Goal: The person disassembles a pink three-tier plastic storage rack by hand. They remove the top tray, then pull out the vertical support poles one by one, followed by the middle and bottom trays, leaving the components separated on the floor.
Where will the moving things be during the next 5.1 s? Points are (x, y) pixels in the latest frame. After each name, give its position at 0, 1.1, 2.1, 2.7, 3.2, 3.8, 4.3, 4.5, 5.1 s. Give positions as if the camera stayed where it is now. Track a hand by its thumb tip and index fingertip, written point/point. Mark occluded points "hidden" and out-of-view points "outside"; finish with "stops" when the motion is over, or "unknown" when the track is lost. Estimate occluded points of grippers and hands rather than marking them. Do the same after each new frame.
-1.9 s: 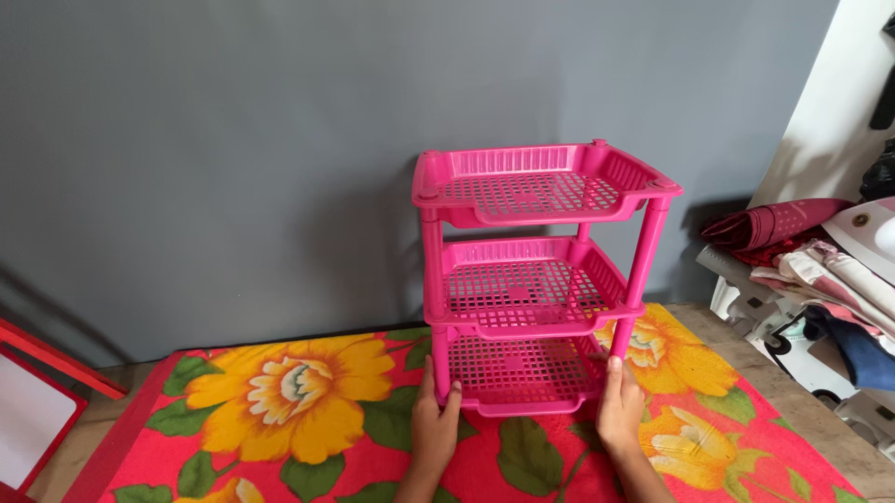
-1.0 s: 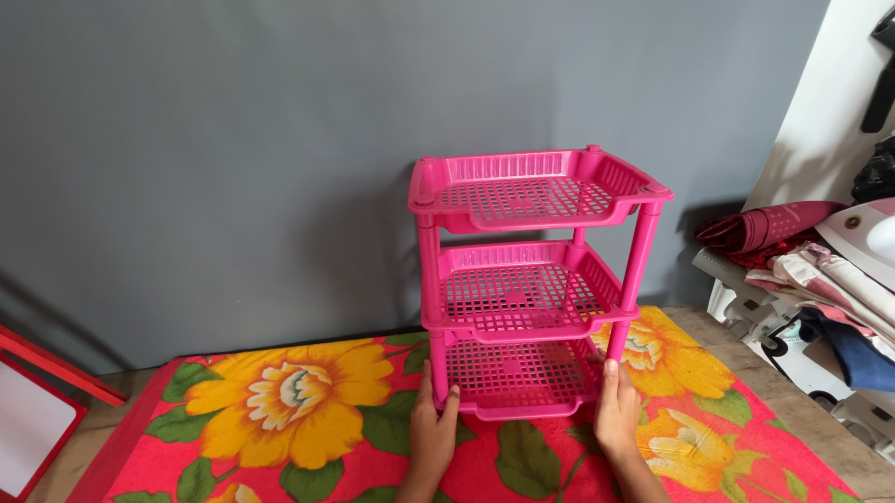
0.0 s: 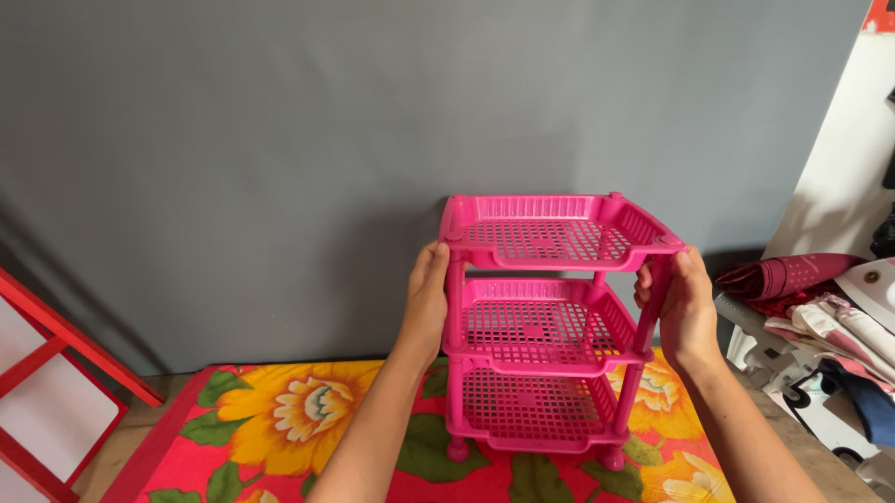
pink plastic storage rack: (538, 356) (534, 359) (537, 362) (569, 372) (567, 378) (546, 369) (545, 367) (551, 367) (552, 363)
pink perforated tray: (554, 236) (549, 235) (551, 230) (586, 231) (589, 233) (565, 228) (557, 228) (570, 227) (562, 221)
pink support pole: hidden hidden hidden (684, 304) (684, 304) (649, 310) (634, 311) (643, 312) (542, 300)
pink support pole: (454, 300) (450, 300) (452, 295) (481, 245) stops
pink support pole: (653, 305) (649, 303) (650, 303) (571, 316) (561, 329) (504, 309) (493, 310) (495, 308) (469, 265)
left hand: (442, 245)/(459, 245) (449, 249)/(458, 259) (450, 248)/(457, 244) (562, 289)/(527, 242) (560, 284)/(531, 244) (521, 267)/(512, 250) (493, 264)/(496, 254) (492, 259)/(489, 246) (553, 274)/(502, 230)
right hand: (684, 249)/(658, 254) (684, 257)/(658, 255) (678, 245)/(662, 257) (588, 279)/(584, 264) (583, 302)/(592, 295) (691, 259)/(658, 263) (654, 251)/(643, 262) (672, 258)/(656, 263) (558, 313)/(556, 259)

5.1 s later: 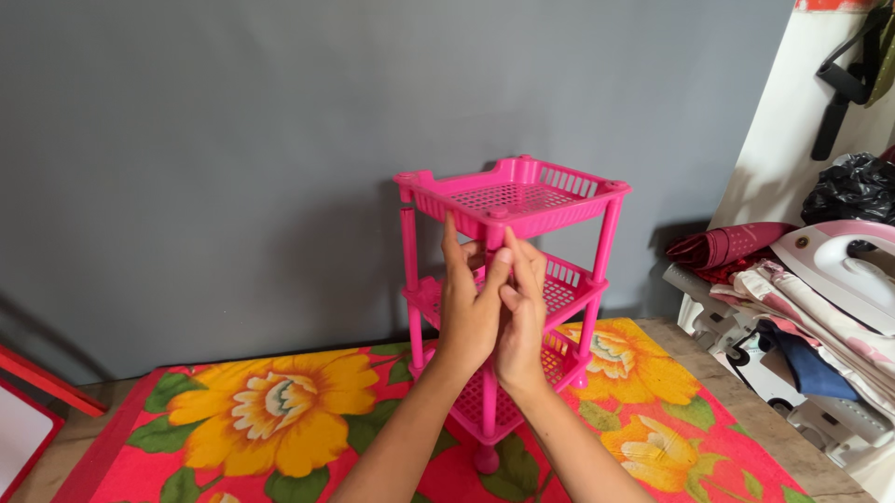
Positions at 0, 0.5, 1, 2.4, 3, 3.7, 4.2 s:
pink plastic storage rack: (506, 342) (508, 342) (510, 343) (510, 337) (497, 344) (491, 343) (489, 334)
pink perforated tray: (510, 197) (513, 204) (523, 198) (699, 362) (654, 384) stops
pink support pole: (608, 239) (612, 249) (613, 257) (613, 257) (613, 257) (599, 273) (591, 264)
pink support pole: (494, 279) (493, 297) (497, 301) (461, 286) (428, 288) (408, 288) (408, 288)
left hand: (504, 252)/(452, 210) (503, 259)/(446, 220) (483, 245)/(448, 212) (465, 281)/(477, 291) (428, 279)/(447, 293) (527, 346)/(539, 327) (529, 338)/(533, 323)
right hand: (510, 292)/(507, 238) (635, 206)/(623, 197) (633, 189)/(623, 188) (766, 399)/(776, 402) (712, 413)/(710, 421) (618, 235)/(604, 283) (572, 245)/(593, 276)

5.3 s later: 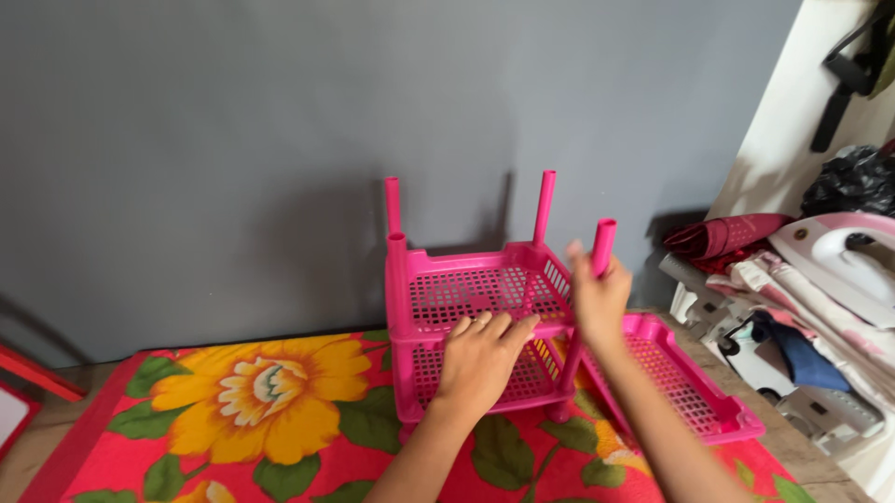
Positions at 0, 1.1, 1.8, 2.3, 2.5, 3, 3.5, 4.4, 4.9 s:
pink support pole: (598, 265) (591, 268) (629, 258) (636, 378) (618, 396) stops
left hand: (525, 336)/(532, 319) (522, 333)/(531, 316) (524, 330)/(528, 315) (519, 337)/(535, 309) (513, 354)/(534, 314) (438, 332)/(388, 288) (429, 328)/(398, 302) (435, 331)/(390, 295) (426, 325)/(395, 298)
right hand: (566, 241)/(586, 266) (565, 255)/(582, 276) (637, 219)/(620, 263) (626, 368)/(640, 365) (614, 367)/(629, 359) (421, 263)/(412, 251) (361, 255)/(387, 286) (373, 254)/(389, 291) (348, 271)/(379, 297)

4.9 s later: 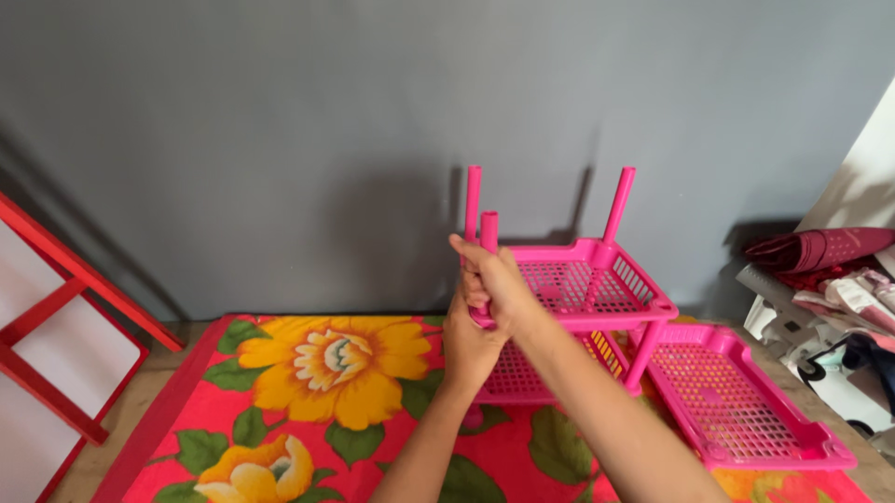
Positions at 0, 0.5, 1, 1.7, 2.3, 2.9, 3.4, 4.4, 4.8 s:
pink plastic storage rack: (559, 324) (559, 327) (565, 330) (564, 329) (564, 327) (549, 326) (542, 341) stops
pink support pole: (487, 261) (487, 267) (494, 266) (494, 268) (495, 254) (704, 331) (697, 406) (706, 406) (706, 406)
pink support pole: (618, 205) (618, 205) (618, 205) (618, 205) (618, 205) (618, 205) (618, 205) (680, 263) (680, 259)
left hand: (516, 311)/(485, 282) (526, 318)/(492, 283) (518, 310)/(482, 271) (522, 314)/(488, 278) (525, 314)/(488, 293) (508, 310)/(480, 293) (477, 310)/(466, 288) (563, 309)/(533, 326) (555, 306)/(533, 325)
right hand: (447, 252)/(474, 279) (454, 257)/(482, 262) (460, 244)/(478, 273) (456, 270)/(484, 278) (473, 229)/(478, 254) (684, 306)/(698, 336) (680, 362)/(697, 360) (666, 224)/(683, 262) (656, 231)/(679, 271)

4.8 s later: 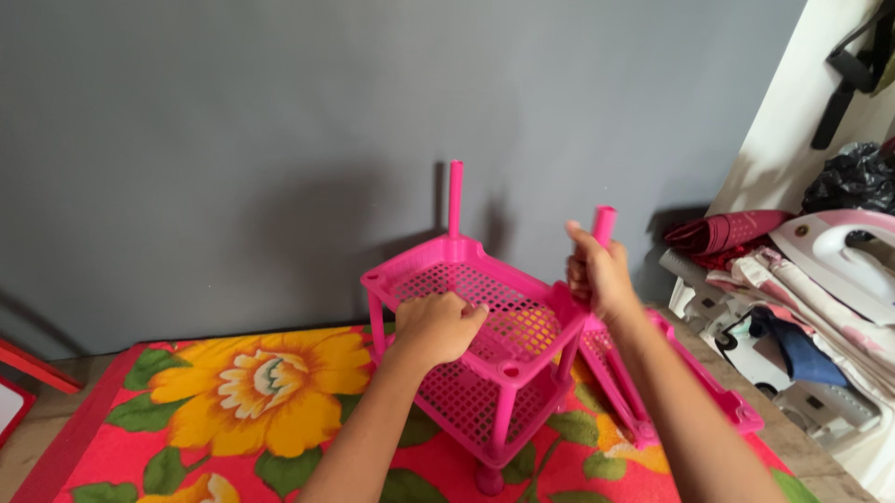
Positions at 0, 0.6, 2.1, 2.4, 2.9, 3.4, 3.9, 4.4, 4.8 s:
pink support pole: (597, 251) (592, 254) (597, 252) (604, 258) (634, 274) (638, 361) (644, 370) (655, 384) hidden
left hand: (483, 308)/(464, 329) (476, 303)/(458, 326) (474, 301)/(458, 324) (475, 301)/(457, 326) (475, 303)/(466, 322) (477, 304)/(470, 323) (453, 296)/(399, 279) (396, 272)/(415, 259) (449, 299)/(439, 271)
right hand: (572, 226)/(596, 263) (581, 214)/(599, 247) (569, 222)/(593, 248) (574, 228)/(593, 248) (649, 263)/(631, 279) (605, 319)/(616, 321) (575, 291)/(548, 290) (540, 360)/(545, 332) (584, 249)/(599, 227)

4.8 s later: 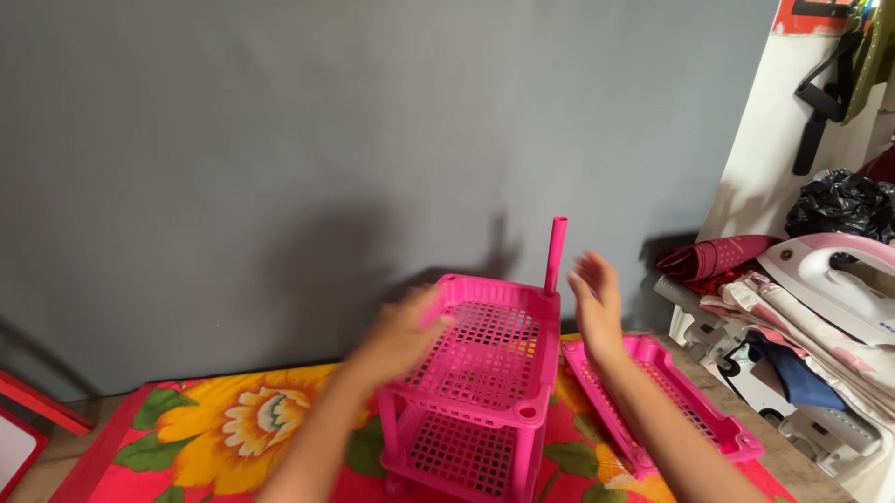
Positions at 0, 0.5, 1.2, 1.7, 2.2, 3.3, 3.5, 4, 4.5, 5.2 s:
pink support pole: (555, 256) (553, 248) (554, 250) (541, 244) (545, 248) (553, 247) (546, 249) (546, 252) (551, 251) (563, 249)
left hand: (443, 325)/(433, 297) (496, 359)/(480, 337) (491, 365)/(475, 337) stops
right hand: (573, 273)/(588, 251) (537, 224)/(556, 252) (529, 232)/(547, 257) (530, 234)/(547, 254) (531, 239)/(552, 248) (537, 229)/(553, 256) (524, 242)/(545, 253) (522, 239)/(547, 251) (539, 241)/(548, 256) (558, 220)/(561, 243)

